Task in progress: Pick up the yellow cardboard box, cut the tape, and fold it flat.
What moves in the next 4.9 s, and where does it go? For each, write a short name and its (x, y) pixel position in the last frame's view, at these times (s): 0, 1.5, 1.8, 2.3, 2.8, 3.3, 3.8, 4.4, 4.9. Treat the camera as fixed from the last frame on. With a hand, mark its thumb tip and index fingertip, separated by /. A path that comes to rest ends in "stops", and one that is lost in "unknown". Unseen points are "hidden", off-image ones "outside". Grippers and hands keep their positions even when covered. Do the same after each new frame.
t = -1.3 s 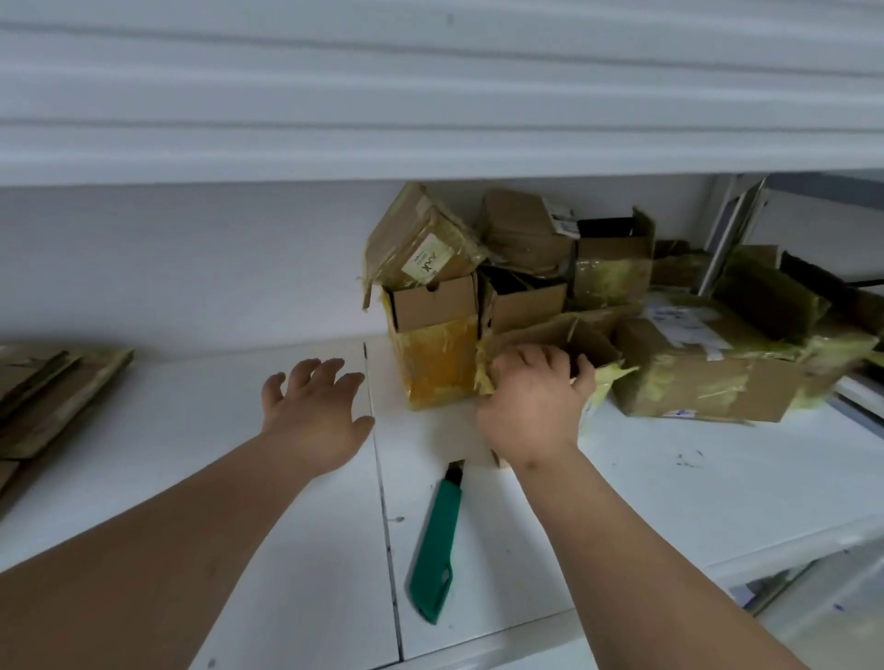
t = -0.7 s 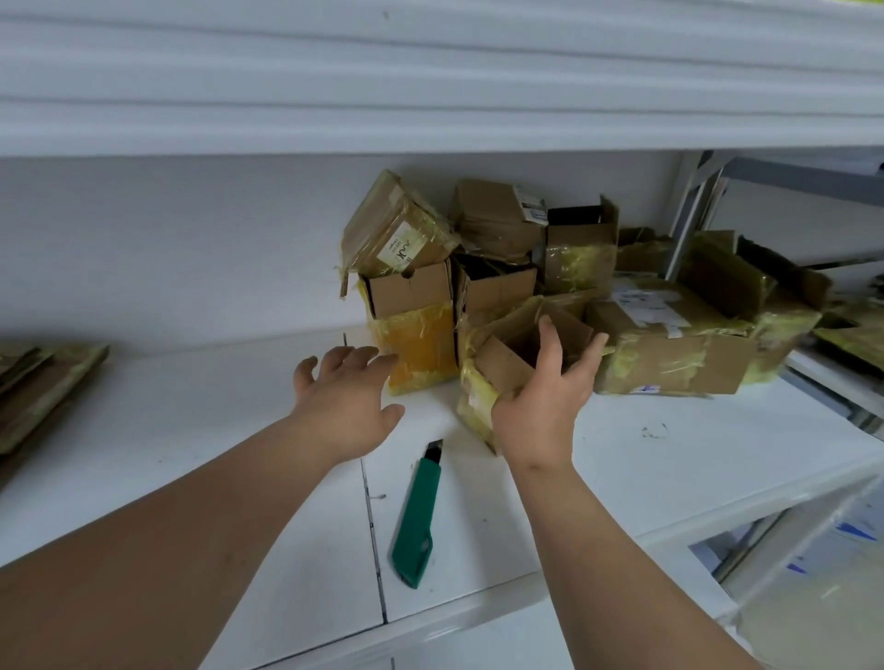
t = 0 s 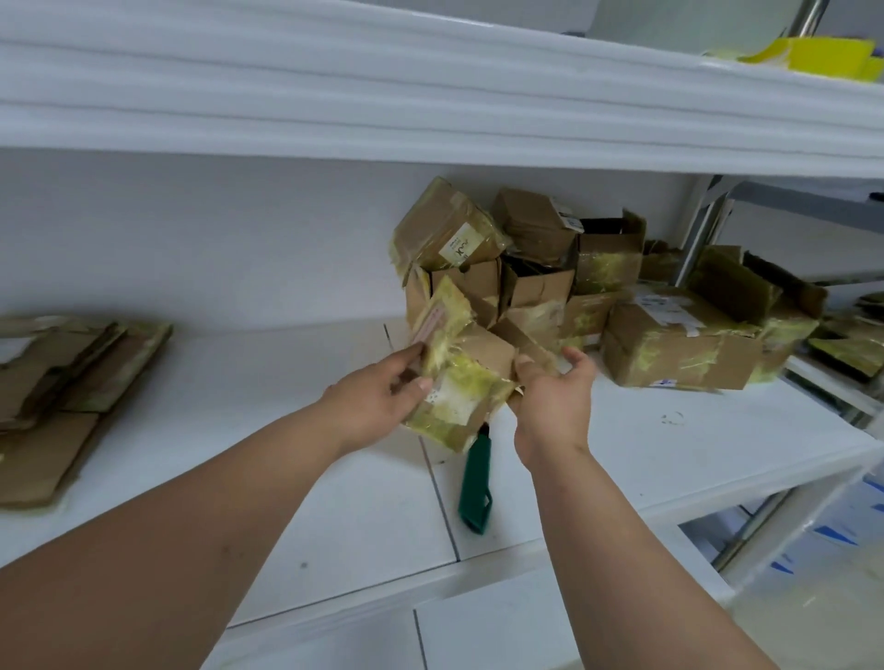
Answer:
small yellow-taped cardboard box: (463, 376) (391, 438) (392, 430) (386, 420) (374, 417) (365, 414) (365, 414) (371, 419) (363, 404)
green utility knife: (477, 481) (477, 481) (474, 477) (489, 440) (474, 428) (454, 412) (445, 403) (457, 427) (463, 468)
left hand: (433, 375)/(424, 338) (404, 466)/(377, 401) (402, 449)/(378, 396) (386, 416)/(369, 378) (382, 398)/(369, 370) (372, 384)/(363, 368) (379, 381)/(361, 373) (375, 397)/(369, 379) (376, 365)/(355, 367)
right hand: (522, 358)/(558, 344) (473, 444)/(450, 425) (453, 475)/(470, 446) (484, 424)/(475, 414) (471, 427)/(463, 424) (454, 413)/(443, 406) (447, 406)/(435, 391) (463, 429)/(456, 433) (474, 465)/(468, 470)

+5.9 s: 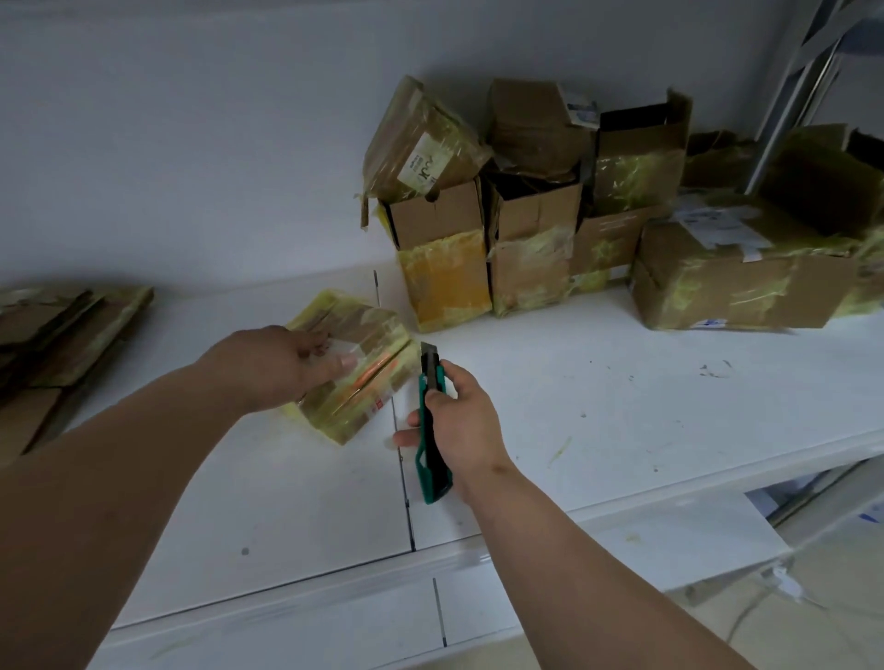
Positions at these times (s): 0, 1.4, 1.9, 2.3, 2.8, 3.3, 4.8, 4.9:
small yellow-taped cardboard box: (352, 370) (356, 364) (353, 364) (356, 364) (359, 359) (354, 356) (299, 359) (295, 360)
green utility knife: (432, 426) (377, 450) (408, 424) (411, 414) (379, 444) (376, 481) (377, 384) (374, 379)
left hand: (360, 354)/(330, 332) (362, 349)/(336, 339) (364, 363)/(333, 342) (363, 361)/(334, 335) (364, 352)/(338, 339) (362, 334)/(335, 335) (289, 335)/(303, 309) (289, 335)/(302, 310)
right hand: (438, 399)/(425, 363) (384, 418)/(363, 403) (415, 389)/(399, 375) (422, 384)/(407, 370) (377, 408)/(357, 409) (378, 452)/(342, 414) (376, 383)/(365, 337) (373, 378)/(360, 332)

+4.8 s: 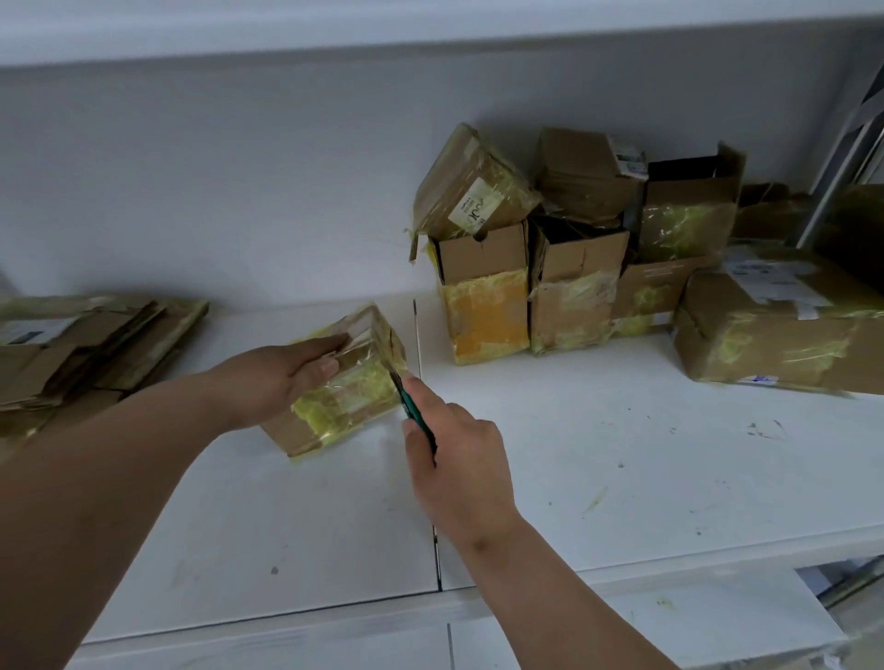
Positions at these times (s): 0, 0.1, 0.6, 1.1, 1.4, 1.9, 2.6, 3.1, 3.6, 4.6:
small yellow-taped cardboard box: (343, 384) (339, 384) (336, 381) (333, 377) (332, 380) (345, 384) (312, 379) (317, 390) (323, 392) (330, 400)
green utility knife: (417, 416) (414, 411) (398, 393) (413, 407) (392, 384) (408, 389) (434, 435) (375, 400) (388, 408) (474, 442)
left hand: (337, 361)/(350, 336) (337, 360)/(349, 337) (330, 351)/(342, 330) (331, 344)/(337, 325) (330, 349)/(334, 329) (339, 356)/(350, 333) (307, 337)/(310, 346) (301, 363)/(315, 342) (302, 369)/(318, 347) (304, 400)/(328, 361)
right hand: (417, 416)/(409, 369) (415, 410)/(405, 363) (404, 394)/(390, 350) (419, 412)/(403, 370) (402, 388)/(383, 346) (417, 408)/(400, 361) (437, 440)/(422, 394) (382, 405)/(362, 365) (394, 423)/(376, 375) (459, 438)/(450, 437)

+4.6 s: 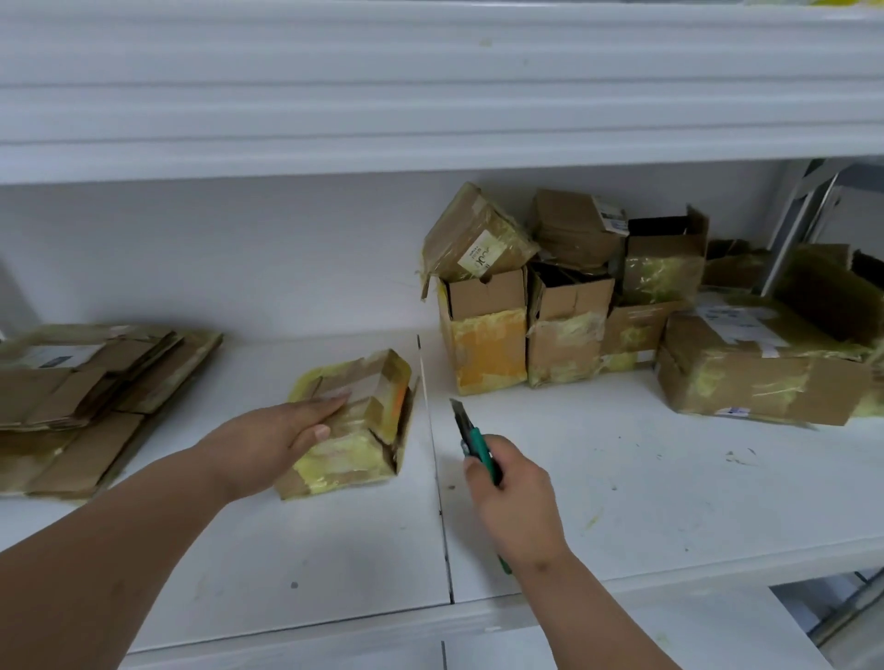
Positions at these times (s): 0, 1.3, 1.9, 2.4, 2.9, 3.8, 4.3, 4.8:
small yellow-taped cardboard box: (351, 423) (313, 425) (313, 427) (315, 419) (311, 417) (312, 416) (285, 438) (295, 462)
green utility knife: (482, 463) (514, 501) stops
left hand: (328, 422)/(349, 387) (306, 495)/(300, 419) (278, 413)/(274, 427) (286, 399)/(277, 418) (281, 418)/(264, 419) (228, 456)/(254, 419) (233, 462)/(246, 461) (278, 471)/(262, 436)
right hand: (469, 458)/(461, 457) (398, 462)/(374, 450) (379, 442)/(379, 420) (331, 427)/(381, 378) (375, 404)/(365, 382) (388, 407)/(377, 374) (365, 458)/(329, 419) (331, 467)/(318, 450)

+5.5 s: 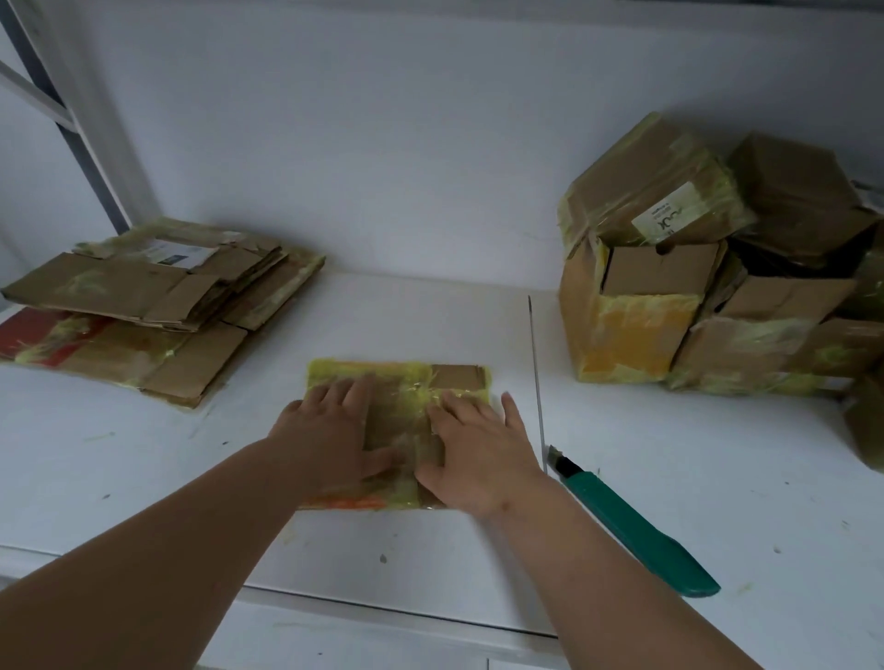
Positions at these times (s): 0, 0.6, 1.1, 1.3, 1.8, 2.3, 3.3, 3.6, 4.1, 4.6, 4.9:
small yellow-taped cardboard box: (398, 432) (401, 443) (402, 436) (397, 433) (383, 431) (371, 430) (287, 287) (255, 279) (250, 260) (255, 294) (241, 282)
left hand: (405, 447)/(372, 376) (415, 428)/(391, 379) (396, 428)/(371, 380) (364, 418)/(344, 373) (304, 429)/(313, 415) (267, 401)/(278, 355) (95, 323)/(78, 254) (16, 269)/(43, 271) (60, 278)/(83, 258) (117, 337)/(121, 293) (139, 324)/(116, 279)
right hand: (420, 449)/(429, 397) (408, 440)/(427, 387) (412, 438)/(435, 389) (408, 438)/(436, 392) (416, 441)/(433, 398) (464, 452)/(472, 429) (287, 334)/(297, 319) (188, 322)/(185, 295) (161, 305)/(166, 255) (167, 360)/(187, 307) (181, 346)/(189, 305)

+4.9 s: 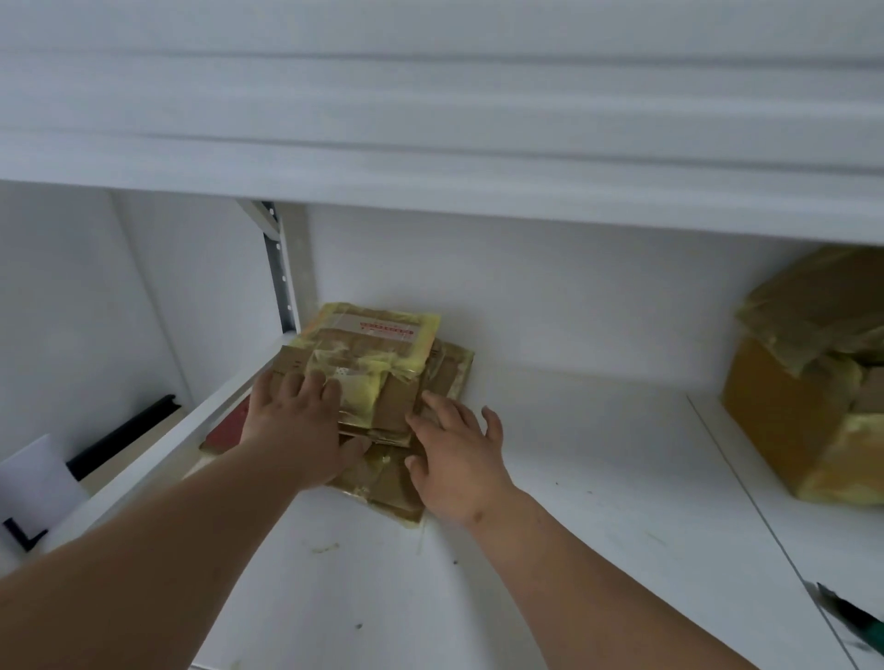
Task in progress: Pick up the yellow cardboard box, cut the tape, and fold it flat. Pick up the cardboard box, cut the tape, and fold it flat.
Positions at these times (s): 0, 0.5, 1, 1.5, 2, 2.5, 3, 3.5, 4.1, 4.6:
small yellow-taped cardboard box: (359, 367) (316, 344) stops
brown taped cardboard box with pale label: (819, 307) (819, 307) (819, 307) (819, 307) (812, 325) (803, 307) (752, 317) (644, 355) (646, 458) (673, 494)
orange-sided cardboard box: (811, 421) (811, 421) (811, 421) (811, 421) (811, 421) (811, 421) (729, 423) stops
left hand: (375, 428)/(341, 380) (562, 443)/(524, 372) (808, 478)/(747, 405) outside/(834, 303) outside/(882, 302) outside outside/(856, 295) (726, 447)/(681, 388) (823, 609)/(679, 554) outside/(749, 548)
right hand: (409, 452)/(407, 408) (594, 491)/(576, 447) outside/(861, 493) outside outside outside outside (848, 528)/(837, 451) (861, 659)/(841, 582) outside

